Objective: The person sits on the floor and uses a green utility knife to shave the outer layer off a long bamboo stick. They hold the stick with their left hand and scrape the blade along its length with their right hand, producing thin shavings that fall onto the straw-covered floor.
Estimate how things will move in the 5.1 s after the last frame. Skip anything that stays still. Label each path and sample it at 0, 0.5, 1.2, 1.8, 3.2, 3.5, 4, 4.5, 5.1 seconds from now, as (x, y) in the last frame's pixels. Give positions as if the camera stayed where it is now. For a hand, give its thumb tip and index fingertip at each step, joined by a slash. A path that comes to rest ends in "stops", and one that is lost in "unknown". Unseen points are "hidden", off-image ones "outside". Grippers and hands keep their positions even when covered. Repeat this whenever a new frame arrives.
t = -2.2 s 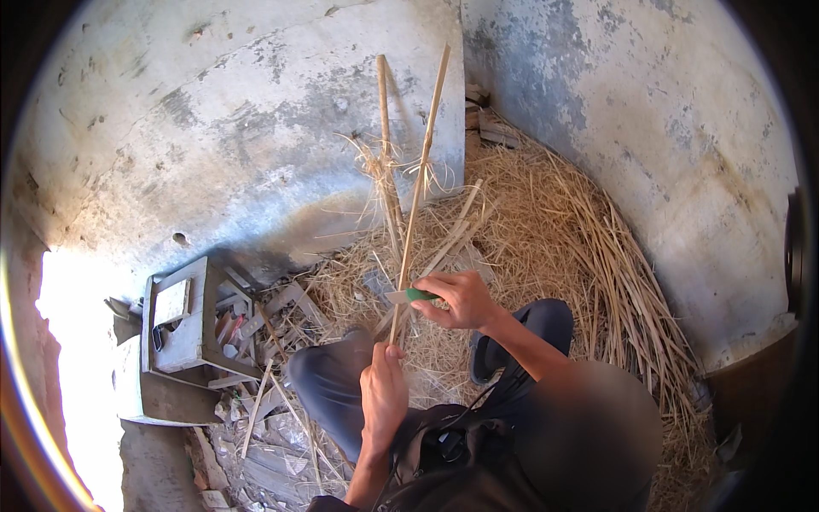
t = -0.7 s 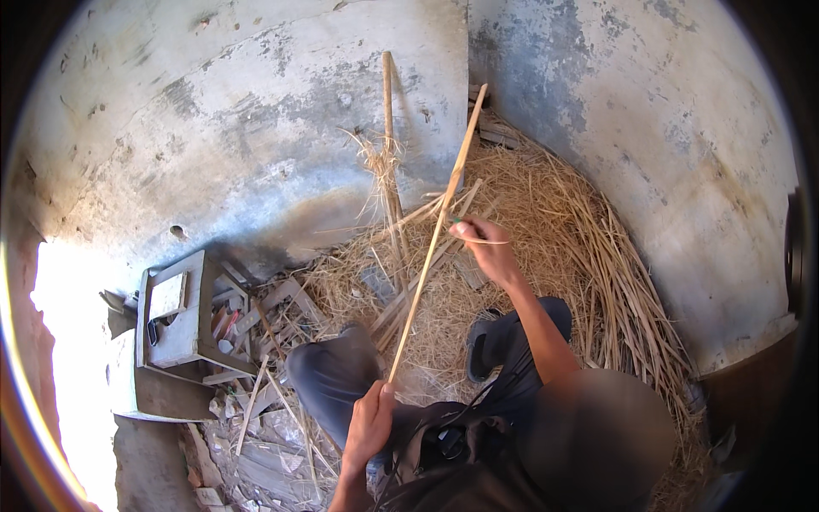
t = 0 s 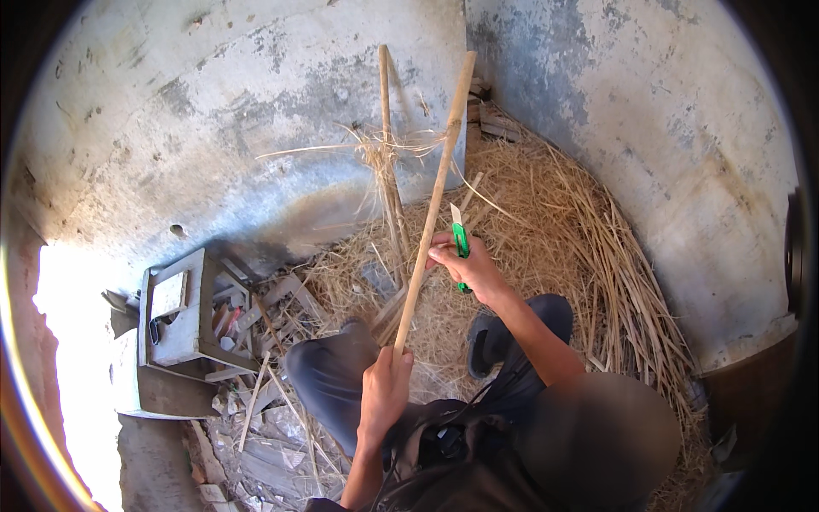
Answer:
long bamboo stick: (435, 205) (457, 197) (399, 180) (397, 177) (417, 181) (385, 174) (386, 175) (405, 189) (386, 175)
green utility knife: (461, 241) (489, 216) (425, 297) (410, 316) (437, 278) (407, 321) (407, 315) (434, 257) (426, 289)
left hand: (408, 356)/(404, 358) (418, 366)/(406, 372) (414, 336)/(404, 349) (423, 343)/(399, 352) (426, 348)/(403, 368) (418, 335)/(407, 350) (418, 331)/(404, 351) (428, 354)/(409, 374) (399, 341)/(405, 357)
right hand: (432, 252)/(426, 247) (454, 227)/(452, 219) (418, 306)/(421, 288) (408, 328)/(408, 307) (434, 282)/(432, 271) (408, 333)/(409, 311) (407, 324)/(410, 307) (427, 268)/(430, 256) (422, 300)/(417, 281)

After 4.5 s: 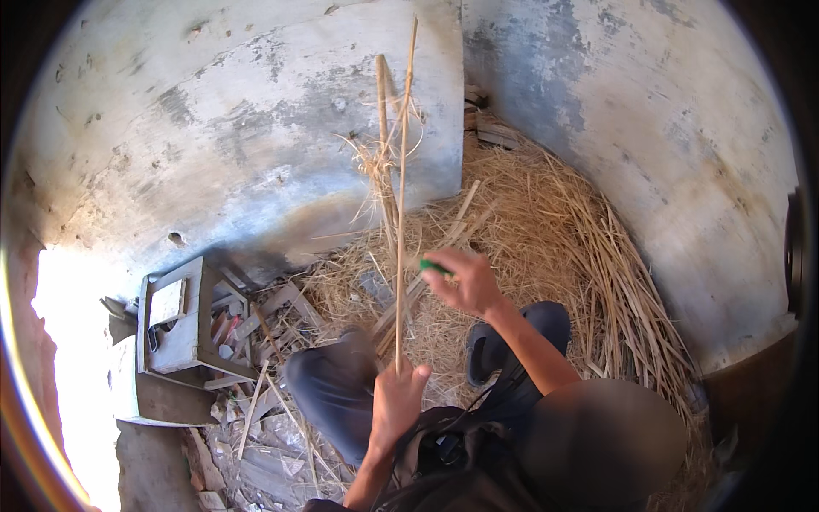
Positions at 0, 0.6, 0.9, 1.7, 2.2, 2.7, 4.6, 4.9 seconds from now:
long bamboo stick: (402, 198) (383, 185) (380, 182) (381, 188) (412, 201) (441, 225) (417, 177) (415, 180)
green utility knife: (431, 266) (423, 298) (413, 318) (406, 325) (439, 269) (470, 220) (412, 303) (411, 301)
left hand: (426, 362)/(407, 382) (397, 350)/(403, 366) (400, 348)/(396, 356) (407, 340)/(394, 346) (412, 362)/(408, 377) (410, 400)/(404, 405) (388, 335)/(406, 342) (387, 337)/(399, 344)
right hand: (425, 277)/(427, 265) (420, 309)/(414, 290) (409, 329)/(408, 312) (402, 337)/(403, 318) (430, 277)/(429, 261) (459, 224)/(456, 220) (414, 311)/(410, 292) (414, 310)/(409, 291)

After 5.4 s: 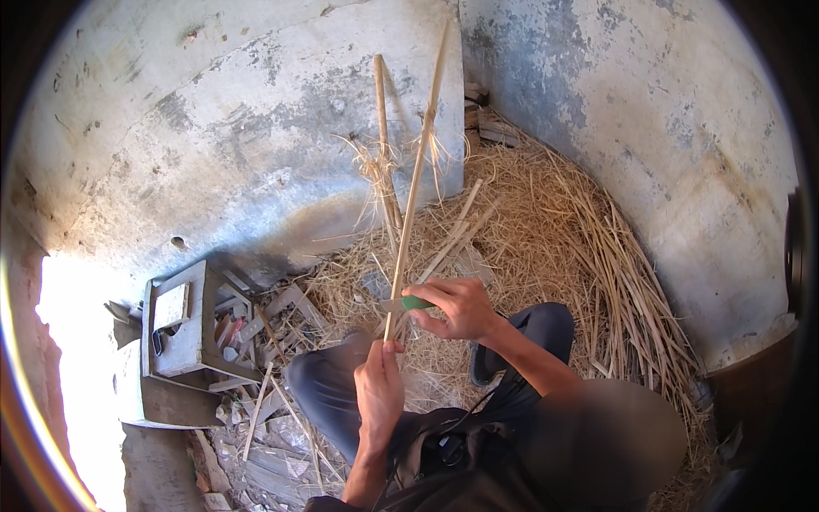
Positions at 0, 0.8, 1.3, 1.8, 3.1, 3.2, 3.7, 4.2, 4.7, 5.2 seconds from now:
long bamboo stick: (416, 183) (419, 202) (416, 186) (417, 190) (427, 191) (428, 191) (425, 197) (438, 235) (436, 241) (445, 230)
green utility knife: (412, 303) (428, 285) (418, 302) (414, 298) (423, 301) (422, 299) (423, 292) (464, 239) (468, 238) (471, 243)
left hand: (387, 344)/(397, 352) (386, 361)/(400, 363) (394, 356)/(402, 357) (387, 354)/(394, 351) (399, 360)/(401, 346) (398, 360)/(401, 346) (396, 367)/(403, 354) (395, 401)/(399, 391) (386, 405)/(390, 395) (393, 394)/(390, 381)
right hand: (414, 311)/(410, 292) (426, 292)/(422, 276) (417, 308)/(413, 292) (414, 308)/(412, 289) (419, 307)/(419, 292) (419, 306)/(419, 290) (424, 294)/(424, 279) (456, 239)/(460, 227) (456, 239)/(454, 233) (469, 229)/(447, 238)

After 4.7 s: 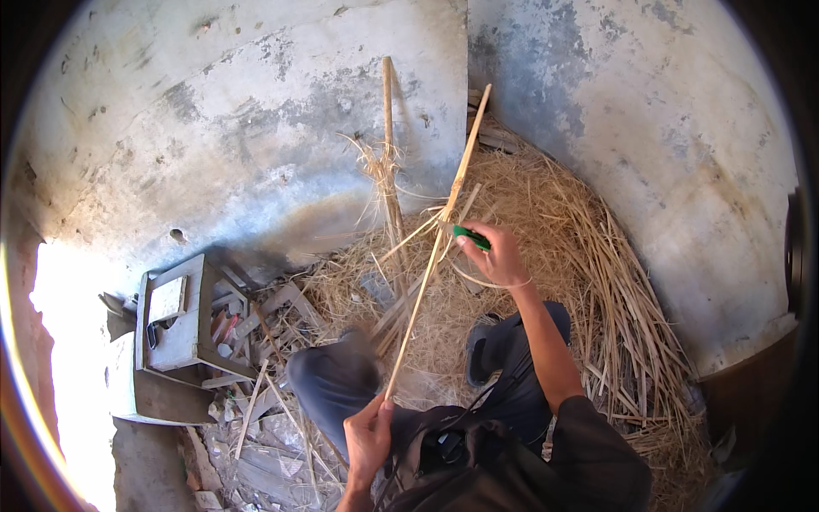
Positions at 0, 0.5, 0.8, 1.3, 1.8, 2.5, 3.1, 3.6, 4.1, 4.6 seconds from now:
long bamboo stick: (439, 239) (447, 229) (433, 199) (432, 184) (429, 179) (514, 220) (445, 176) (424, 173) (444, 190) (429, 174)
green utility knife: (470, 237) (473, 241) (448, 259) (426, 307) (426, 302) (478, 230) (455, 263) (422, 303) (462, 247) (450, 282)
left hand: (387, 400)/(390, 390) (394, 389)/(390, 376) (396, 364)/(388, 350) (402, 350)/(393, 335) (402, 346)/(402, 334) (433, 379)/(429, 370) (409, 343)/(407, 347) (399, 336)/(404, 340) (411, 356)/(405, 357) (408, 348)/(401, 353)
right hand: (458, 236)/(457, 231) (471, 228)/(450, 236) (447, 267)/(430, 258) (421, 314)/(422, 297) (421, 310)/(422, 293) (465, 232)/(466, 226) (445, 272)/(441, 262) (420, 311)/(413, 293) (447, 251)/(444, 240) (442, 290)/(438, 277)

